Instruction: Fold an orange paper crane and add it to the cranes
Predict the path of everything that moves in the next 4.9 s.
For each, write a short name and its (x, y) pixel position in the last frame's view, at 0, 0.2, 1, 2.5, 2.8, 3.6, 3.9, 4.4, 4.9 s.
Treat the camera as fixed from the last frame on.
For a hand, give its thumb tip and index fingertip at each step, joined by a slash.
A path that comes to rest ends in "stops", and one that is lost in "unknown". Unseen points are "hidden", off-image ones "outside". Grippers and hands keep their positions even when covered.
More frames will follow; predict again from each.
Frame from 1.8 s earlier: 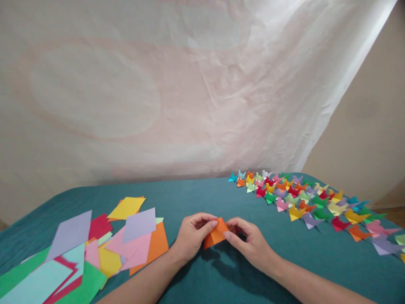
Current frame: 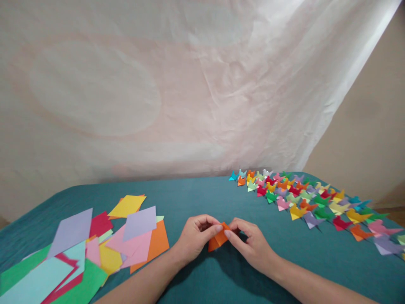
folded orange paper: (218, 237) (222, 232) (224, 239) (228, 225) (228, 226) (227, 227) (225, 227) stops
left hand: (223, 228)/(221, 230) (225, 230)/(223, 230) (224, 231)/(221, 241) (222, 228)/(226, 219) (225, 232)/(230, 220) (226, 235)/(231, 229) (224, 231)/(230, 224) (224, 233)/(229, 227) (226, 232)/(225, 229)
right hand: (228, 232)/(230, 240) (230, 227)/(232, 237) (229, 231)/(233, 241) (231, 222)/(230, 224) (232, 223)/(230, 225) (231, 224)/(225, 227) (230, 224)/(224, 227) (229, 227)/(221, 227) (229, 231)/(219, 229)

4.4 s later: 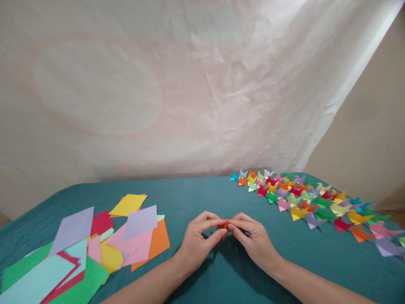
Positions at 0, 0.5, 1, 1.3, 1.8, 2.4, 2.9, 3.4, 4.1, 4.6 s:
folded orange paper: (224, 228) (224, 227) (226, 228) (226, 229) (225, 237) (226, 234) (229, 240) (227, 238) stops
left hand: (225, 232)/(230, 227) (227, 231)/(226, 228) (224, 230)/(225, 233) (224, 230)/(224, 233) (224, 231)/(224, 235) (223, 232)/(221, 231) (225, 236)/(225, 230) (222, 230)/(223, 224) (219, 231)/(222, 227) (220, 232)/(222, 229)
right hand: (230, 226)/(221, 226) (230, 230)/(220, 229) (229, 234)/(220, 231) (229, 233)/(220, 234) (230, 234)/(224, 238) (230, 229)/(227, 236) (231, 228)/(228, 235) (229, 225)/(226, 221) (226, 227)/(225, 225) (226, 227)/(224, 224)

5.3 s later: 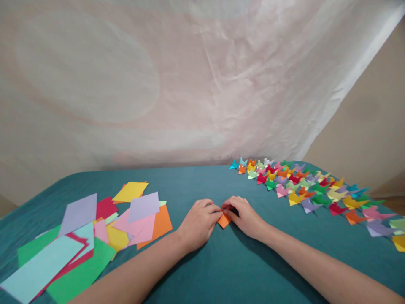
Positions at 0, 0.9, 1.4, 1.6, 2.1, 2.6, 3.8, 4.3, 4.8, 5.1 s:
left hand: (219, 221)/(226, 218) (213, 226)/(228, 225) (201, 229)/(226, 232) (207, 233)/(227, 232) (212, 236)/(224, 228) (211, 238)/(225, 231) (210, 240)/(225, 230) (208, 242)/(225, 233) (209, 239)/(223, 224) (213, 241)/(226, 229)
right hand: (227, 212)/(224, 211) (226, 212)/(223, 211) (227, 211)/(223, 211) (227, 211)/(222, 211) (228, 216)/(221, 214) (231, 218)/(221, 215) (233, 222)/(220, 216) (232, 219)/(223, 212) (233, 221)/(223, 214) (238, 225)/(220, 220)

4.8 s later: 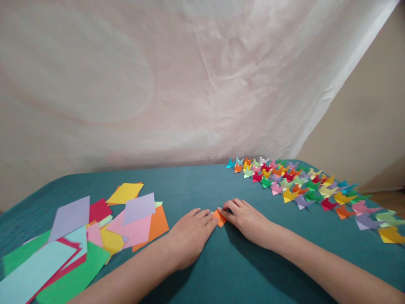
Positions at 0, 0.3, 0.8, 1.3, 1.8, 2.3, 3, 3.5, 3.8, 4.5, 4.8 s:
left hand: (205, 238)/(220, 224) (210, 240)/(223, 228) (205, 248)/(228, 236) (212, 236)/(220, 224) (213, 236)/(220, 223) (223, 230)/(217, 222) (217, 222)/(220, 217) (214, 220)/(218, 219) (213, 219)/(216, 219) (207, 227)/(218, 221) (203, 229)/(218, 220)
right hand: (229, 221)/(220, 214) (234, 224)/(217, 220) (244, 227)/(219, 226) (229, 218)/(219, 212) (241, 218)/(226, 219) (235, 217)/(222, 211) (228, 218)/(222, 218) (226, 216)/(225, 218) (226, 217)/(225, 220) (226, 216)/(223, 220) (226, 213)/(224, 218)

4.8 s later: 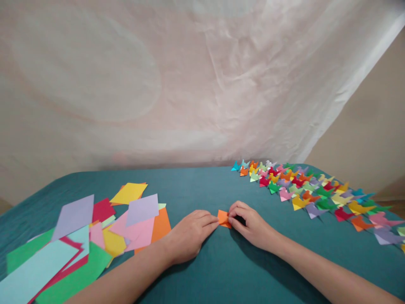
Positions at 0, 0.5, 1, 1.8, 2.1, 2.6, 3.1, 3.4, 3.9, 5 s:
left hand: (208, 235)/(223, 226) (215, 235)/(225, 227) (215, 235)/(225, 226) (214, 234)/(225, 226) (215, 233)/(224, 227) (214, 235)/(225, 225) (213, 242)/(228, 229) (211, 239)/(227, 226) (214, 239)/(228, 227) (214, 243)/(225, 243)
right hand: (232, 219)/(231, 224) (231, 218)/(232, 223) (231, 216)/(232, 222) (231, 217)/(233, 221) (231, 217)/(232, 221) (233, 217)/(230, 221) (239, 227)/(227, 223) (241, 229)/(228, 223) (240, 227)/(229, 220) (239, 225)/(233, 228)

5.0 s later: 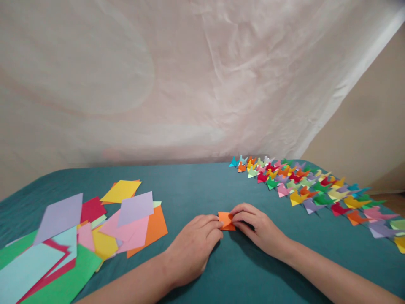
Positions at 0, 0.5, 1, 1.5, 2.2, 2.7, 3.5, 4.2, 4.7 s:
left hand: (212, 243)/(223, 243) (213, 243)/(220, 247) (210, 241)/(228, 232) (216, 245)/(231, 234) (216, 243)/(230, 232) (216, 243)/(229, 233) (217, 242)/(230, 233) (220, 241)/(231, 231) (220, 240)/(230, 230)
right hand: (238, 223)/(232, 226) (236, 226)/(233, 228) (234, 223)/(233, 228) (235, 220)/(235, 229) (234, 220)/(235, 225) (234, 220)/(235, 225) (233, 220)/(235, 226) (236, 220)/(235, 221) (246, 233)/(230, 227)

